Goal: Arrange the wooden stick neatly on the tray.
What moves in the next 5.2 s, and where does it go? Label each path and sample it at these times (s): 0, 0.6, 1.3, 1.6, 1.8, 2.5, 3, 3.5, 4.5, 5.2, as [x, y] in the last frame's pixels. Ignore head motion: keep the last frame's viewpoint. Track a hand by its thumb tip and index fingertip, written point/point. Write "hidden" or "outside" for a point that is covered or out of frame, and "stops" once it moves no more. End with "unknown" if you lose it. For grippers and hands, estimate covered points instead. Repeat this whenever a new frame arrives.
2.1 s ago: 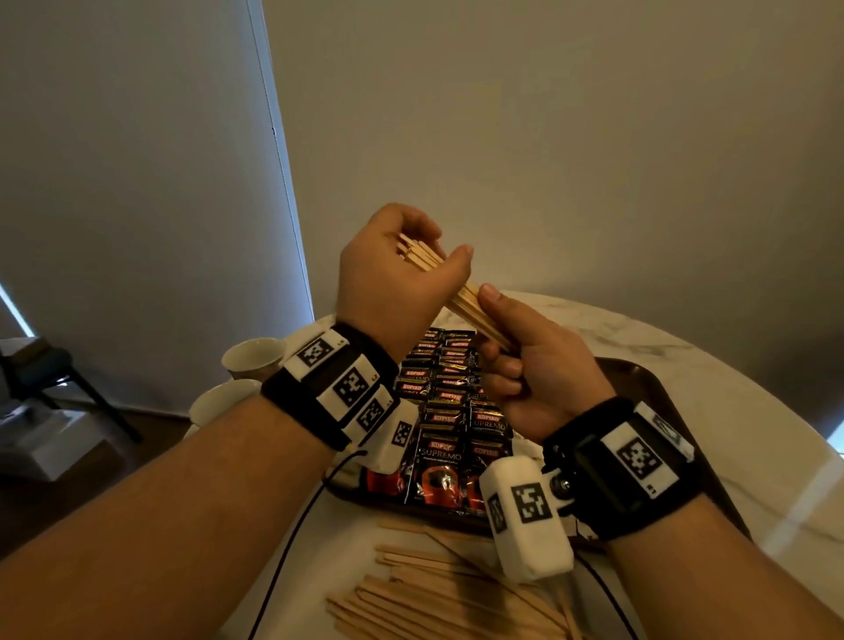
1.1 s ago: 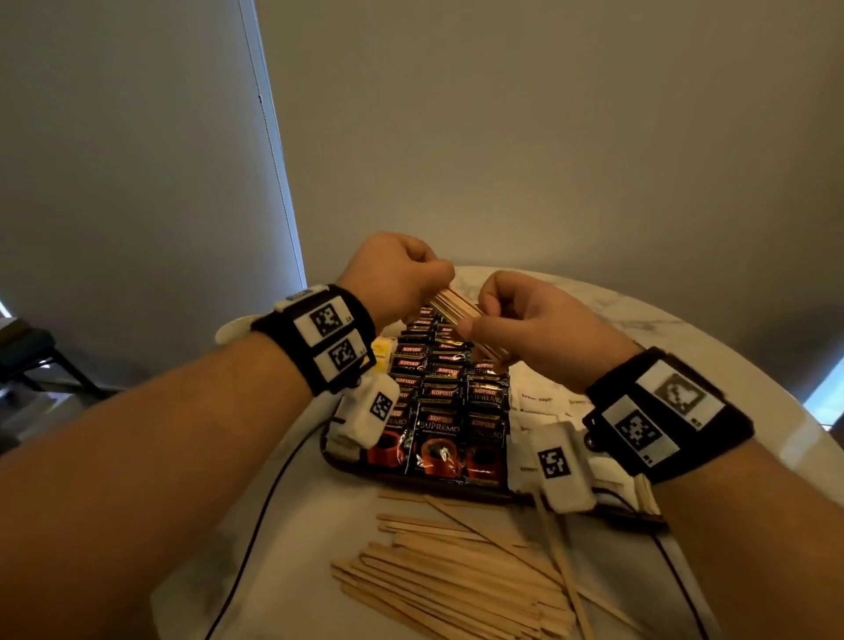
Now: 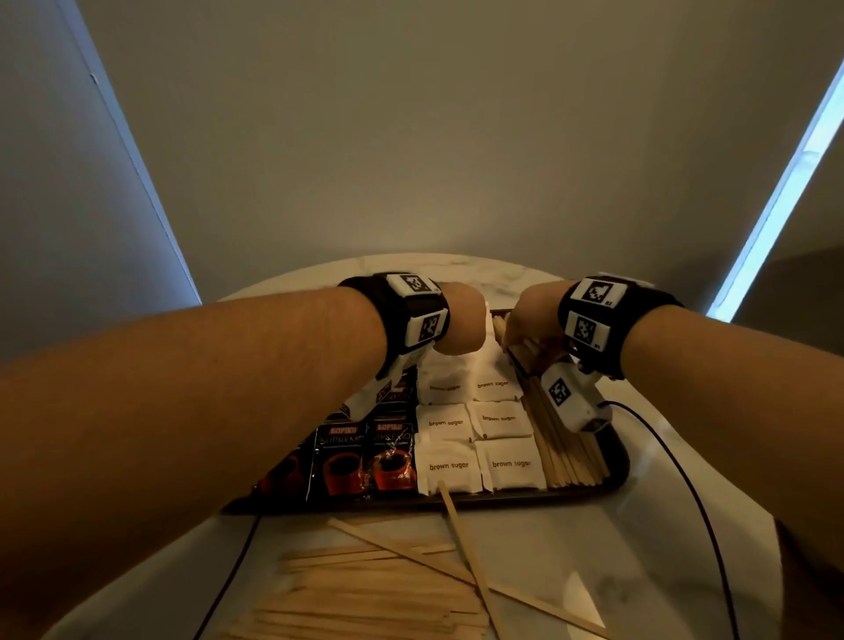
bundle of wooden stir sticks: [520, 348] [543, 356] [551, 357] [549, 360] [547, 358] [522, 357] [522, 357] [522, 357] [522, 357] hidden
bundle of wooden stir sticks: hidden hidden hidden hidden hidden hidden [338, 600] [345, 610] [293, 526] [309, 369]
bundle of wooden stir sticks: [363, 596] [363, 596] [363, 596] [363, 596] [363, 596] [363, 596] [360, 600] [358, 612] [325, 603] [325, 603]
left hand: [480, 323]/[473, 323] [518, 342]/[510, 343] [542, 367]/[528, 344] [548, 386]/[523, 353] [547, 388]/[520, 353] [462, 336]/[469, 341] outside/[313, 545] outside/[315, 549] [224, 532]/[263, 509] [249, 279]/[269, 255]
right hand: [507, 340]/[521, 346] [552, 341]/[535, 337] [563, 366]/[534, 329] [564, 393]/[531, 340] [557, 384]/[529, 335] [463, 466]/[480, 453] outside/[382, 544] outside/[368, 550] [322, 554]/[327, 551] [272, 371]/[287, 397]

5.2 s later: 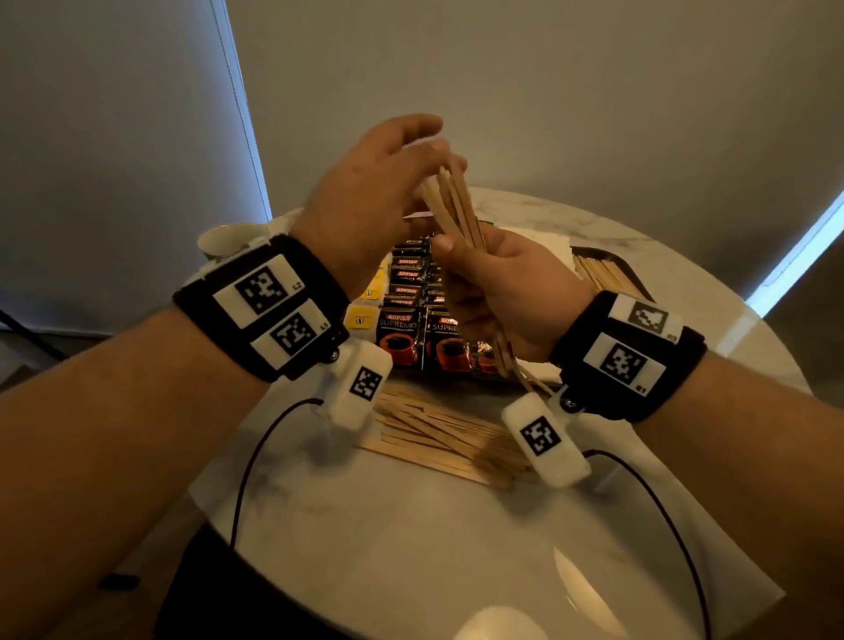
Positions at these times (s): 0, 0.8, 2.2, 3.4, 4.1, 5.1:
bundle of wooden stir sticks: [468, 244] [598, 161] [508, 166] [497, 186] [458, 202] [399, 190]
left hand: [435, 152]/[443, 137] [469, 318]/[489, 326] [427, 192]/[480, 241] [425, 210]/[469, 250] [433, 160]/[461, 197] [377, 145]/[342, 127]
right hand: [438, 240]/[449, 264] [597, 108]/[580, 134] [503, 106]/[486, 141] [460, 155]/[458, 155] [416, 209]/[422, 234] [424, 197]/[432, 219]

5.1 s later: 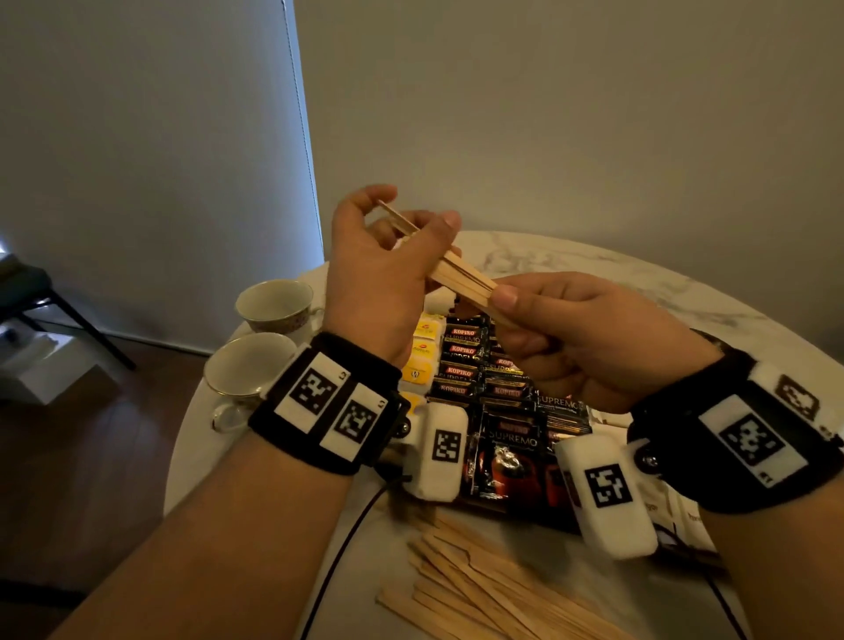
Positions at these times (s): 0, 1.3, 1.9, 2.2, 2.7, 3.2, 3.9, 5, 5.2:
bundle of wooden stir sticks: [464, 277] [631, 348] [839, 449] [832, 477] [820, 519] [843, 534] [843, 536] [839, 602] [839, 602]
bundle of wooden stir sticks: [494, 591] [494, 591] [494, 591] [494, 591] [494, 591] [494, 591] [494, 591] [443, 551] [453, 548]
left hand: [442, 219]/[403, 195] [579, 241]/[560, 283] [745, 396]/[705, 388] [773, 493]/[777, 444] [793, 527]/[751, 458] [829, 581]/[771, 463] [817, 541]/[758, 479] [399, 610]/[408, 539] [417, 578]/[422, 545]
right hand: [497, 291]/[506, 327] [596, 358]/[587, 370] outside/[829, 481] [790, 498]/[823, 530] [800, 503]/[807, 482] [837, 509]/[812, 482] [826, 536]/[792, 473] [490, 632]/[480, 576] [487, 633]/[475, 563]

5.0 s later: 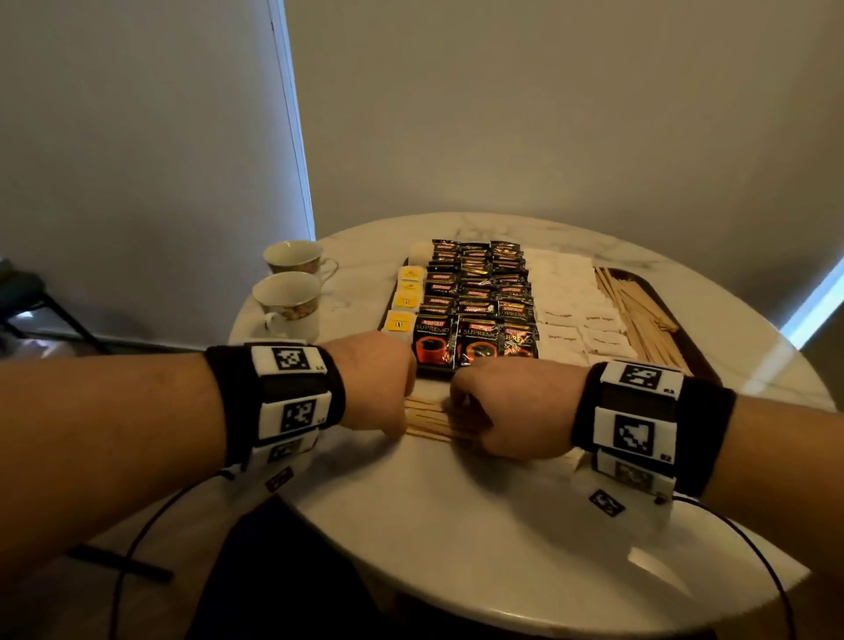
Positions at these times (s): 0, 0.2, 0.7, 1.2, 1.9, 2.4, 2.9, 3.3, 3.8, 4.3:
bundle of wooden stir sticks: [435, 420] [443, 419] [445, 416] [445, 410] [476, 340] [489, 306] [486, 256] [464, 148] [430, 201] [423, 261]
left hand: [409, 429]/[410, 396] [418, 413]/[420, 399] [414, 407]/[421, 396] [409, 402]/[415, 388] [417, 302]/[424, 284] [445, 255]/[446, 220] [433, 166]/[462, 186] [404, 212]/[453, 244] [374, 184]/[440, 218] [404, 223]/[419, 233]
right hand: [469, 433]/[461, 409] [467, 435]/[458, 405] [467, 417]/[462, 402] [465, 408]/[450, 397] [485, 348]/[471, 353] [459, 267]/[443, 296] [442, 205]/[470, 243] [424, 102]/[445, 157] [389, 207]/[408, 222] [410, 304]/[429, 310]

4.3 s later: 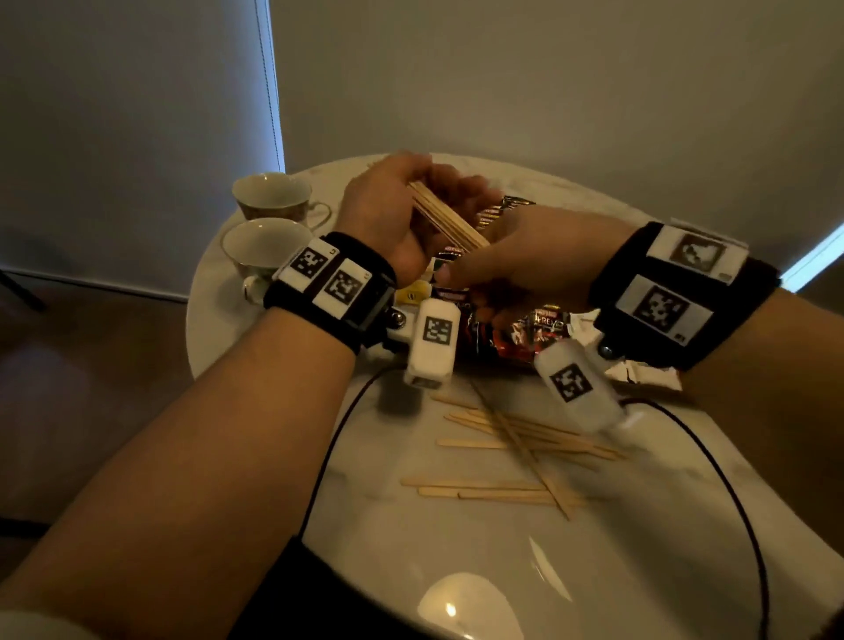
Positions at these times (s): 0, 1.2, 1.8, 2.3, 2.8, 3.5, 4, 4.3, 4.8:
bundle of wooden stir sticks: [446, 218] [413, 249] [410, 249] [410, 249] [411, 252] [432, 249] [423, 243] [400, 227] [410, 234]
left hand: [431, 165]/[455, 183] [404, 180]/[397, 201] [399, 178]/[393, 200] [398, 178]/[392, 200] [399, 183]/[392, 203] [442, 120]/[463, 187] [404, 166]/[414, 197] [374, 158]/[381, 182] [388, 149]/[397, 181]
right hand: [441, 277]/[459, 285] [482, 428]/[480, 428] [475, 427]/[467, 425] [474, 422]/[473, 413] [474, 409]/[479, 419] [448, 183]/[456, 181] [436, 207]/[449, 202] [486, 384]/[497, 373] [488, 383]/[493, 385]

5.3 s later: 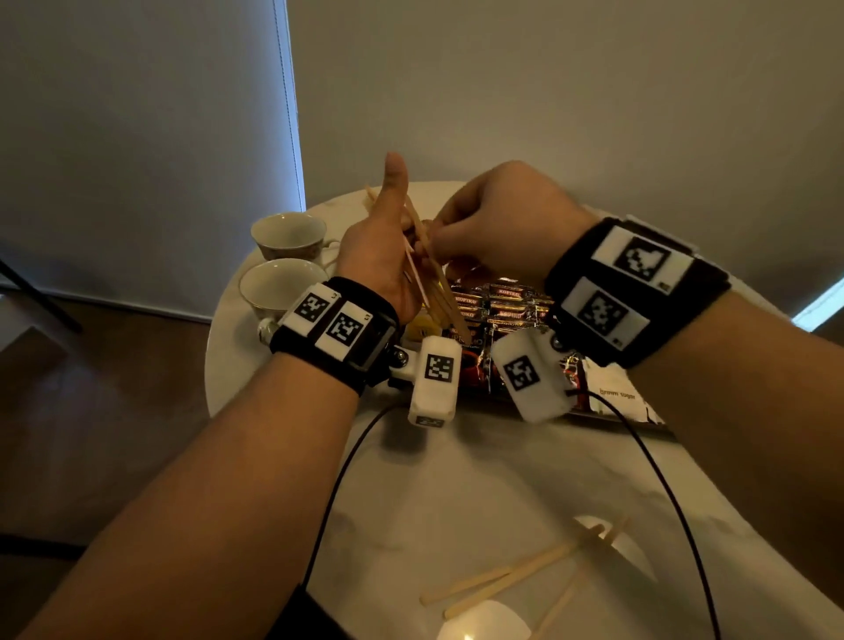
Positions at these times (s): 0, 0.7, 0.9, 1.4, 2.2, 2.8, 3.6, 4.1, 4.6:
bundle of wooden stir sticks: [422, 271] [404, 267] [411, 275] [432, 279] [418, 278] [484, 260] [606, 196] [599, 218] [655, 218]
left hand: [416, 147]/[432, 220] [404, 197]/[404, 214] [425, 198]/[417, 223] [438, 206]/[447, 224] [409, 193]/[424, 230] [492, 173]/[508, 216] [683, 134]/[654, 181] [666, 126]/[637, 191] [666, 153]/[681, 173]
right hand: [423, 242]/[431, 247] [523, 519]/[513, 482] [553, 632]/[500, 561] [500, 513]/[497, 505] [540, 407]/[540, 403] [502, 231]/[508, 230] [592, 231]/[560, 224] [589, 238]/[593, 231] [695, 209]/[708, 218]

